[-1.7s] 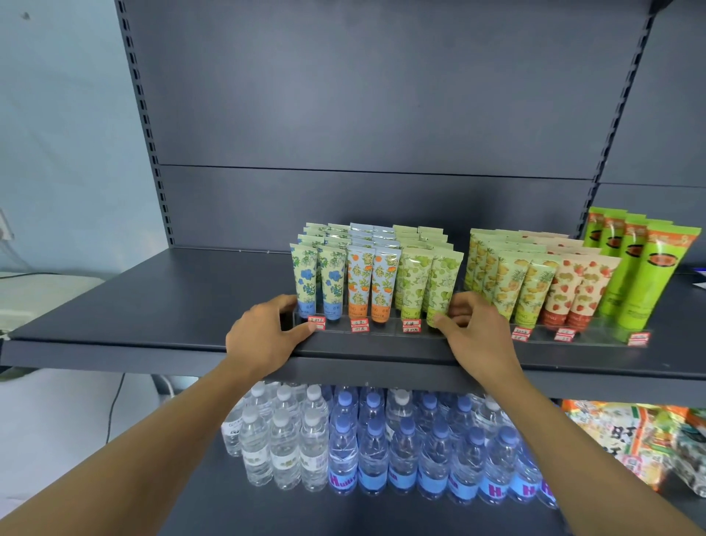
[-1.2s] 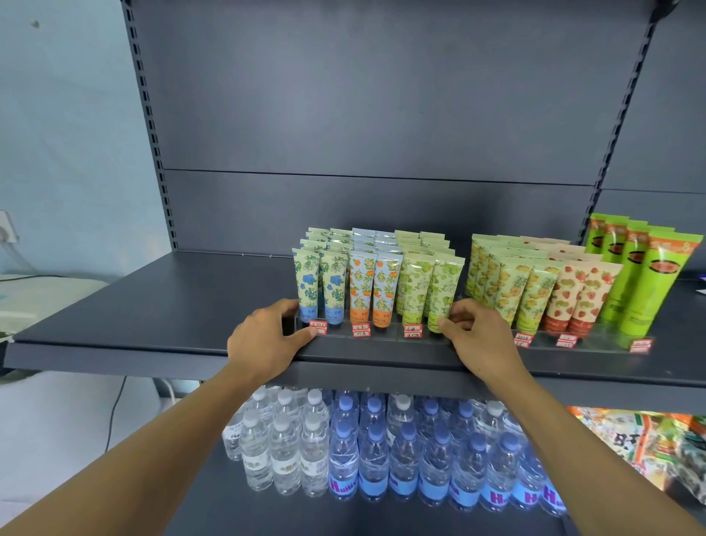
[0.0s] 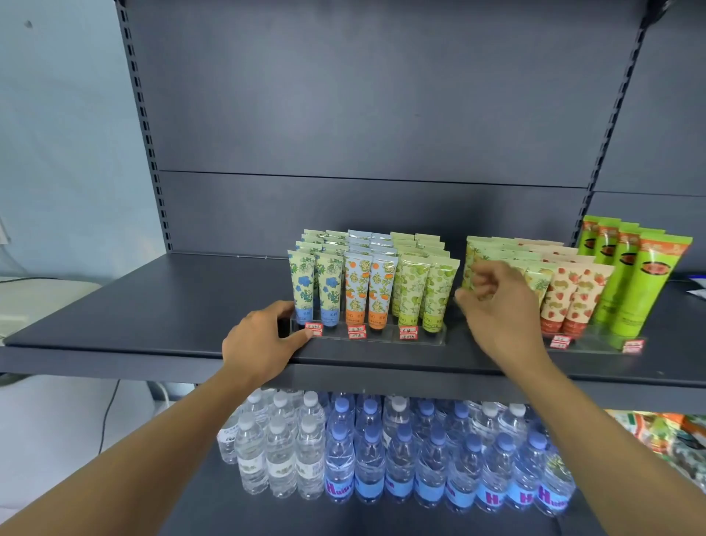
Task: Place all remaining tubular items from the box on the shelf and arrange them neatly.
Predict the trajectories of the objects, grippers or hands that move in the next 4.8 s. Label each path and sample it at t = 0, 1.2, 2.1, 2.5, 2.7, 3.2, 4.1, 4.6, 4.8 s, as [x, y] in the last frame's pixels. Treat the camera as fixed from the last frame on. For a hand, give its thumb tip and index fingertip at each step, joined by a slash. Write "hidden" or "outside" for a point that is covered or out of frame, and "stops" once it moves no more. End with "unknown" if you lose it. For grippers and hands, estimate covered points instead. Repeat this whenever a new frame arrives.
left hand: [312, 322]/[298, 298] [312, 322]/[298, 298] [312, 322]/[298, 299] [311, 323]/[297, 297] [312, 322]/[296, 297] [312, 322]/[298, 298] [405, 354]/[382, 314] [514, 350]/[478, 315] [506, 342]/[466, 308]
right hand: [458, 287]/[469, 262] [433, 251]/[431, 247] [403, 284]/[418, 261] [402, 281]/[416, 258] [400, 281]/[413, 259] [400, 279]/[401, 247] [562, 343]/[565, 295] [647, 355]/[669, 320] [629, 352]/[651, 320]

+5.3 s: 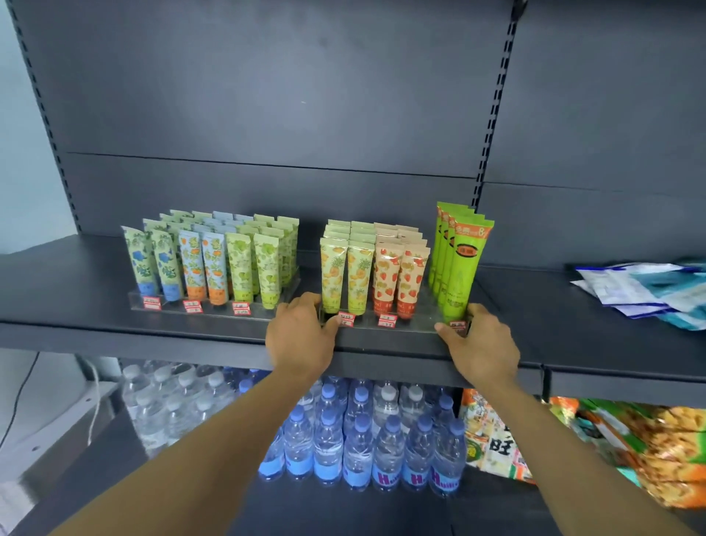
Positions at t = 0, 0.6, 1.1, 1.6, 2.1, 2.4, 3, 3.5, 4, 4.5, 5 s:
clear tray of yellow, strawberry and tall green tubes: [395, 274] [390, 276] [382, 275] [380, 276] [380, 276] [384, 275] [383, 275] stops
left hand: [337, 310]/[316, 295] [330, 312]/[312, 298] [320, 315]/[307, 312] [294, 322]/[279, 297] [168, 316]/[124, 277] [178, 309]/[140, 276] [178, 300]/[150, 281] [178, 300]/[155, 283] stops
right hand: [438, 319]/[458, 320] [432, 319]/[450, 316] [425, 320]/[446, 315] [426, 319]/[447, 313] [413, 323]/[438, 320] [416, 326]/[435, 313] [415, 321]/[436, 316] [410, 319]/[433, 314] [393, 317]/[427, 312] [400, 317]/[426, 310] [405, 317]/[427, 311]

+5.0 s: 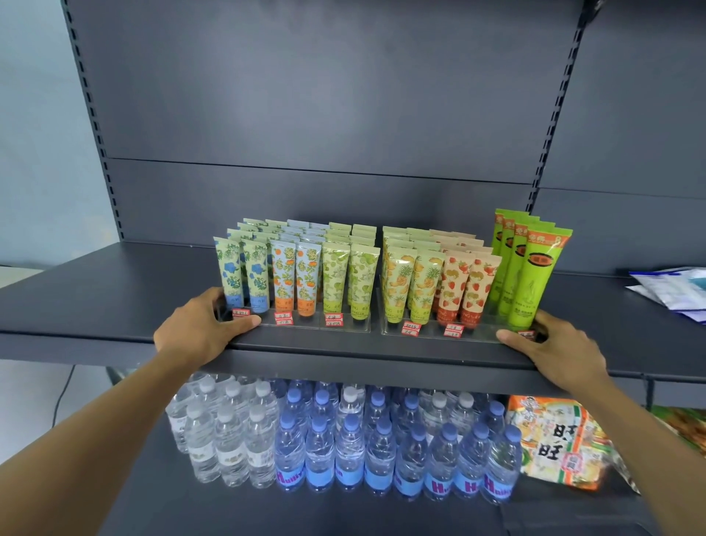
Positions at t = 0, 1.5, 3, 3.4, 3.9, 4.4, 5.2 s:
clear tray of yellow, strawberry and tall green tubes: [458, 283] [450, 280] [450, 269] stops
left hand: [260, 310]/[232, 291] [261, 307]/[236, 288] [250, 314]/[221, 266] [247, 317]/[215, 271] [251, 318]/[223, 275] [251, 317]/[227, 275] [253, 315]/[229, 276]
right hand: [496, 327]/[509, 320] [490, 323]/[503, 316] [354, 279]/[366, 251] [351, 275]/[365, 249] [353, 273]/[364, 241] [356, 273]/[367, 241] [358, 269]/[362, 229]

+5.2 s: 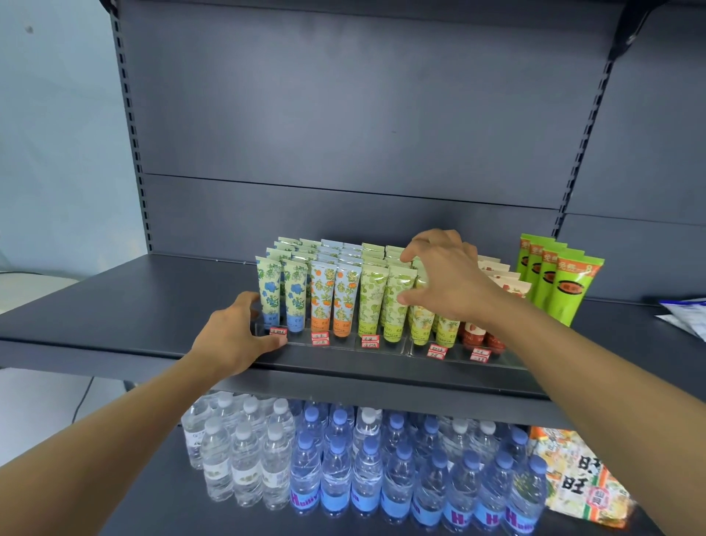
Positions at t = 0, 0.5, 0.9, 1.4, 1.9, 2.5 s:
clear tray of yellow, strawberry and tall green tubes: [499, 298] [499, 298] [499, 298] [487, 307] stops
left hand: [286, 335]/[262, 294] [275, 319]/[239, 265] [279, 345]/[242, 300] [286, 335]/[256, 316] stops
right hand: [394, 293]/[397, 253] [380, 292]/[383, 252] [537, 354]/[562, 332] [541, 362]/[552, 358] [540, 360]/[558, 351] [538, 360]/[558, 349]

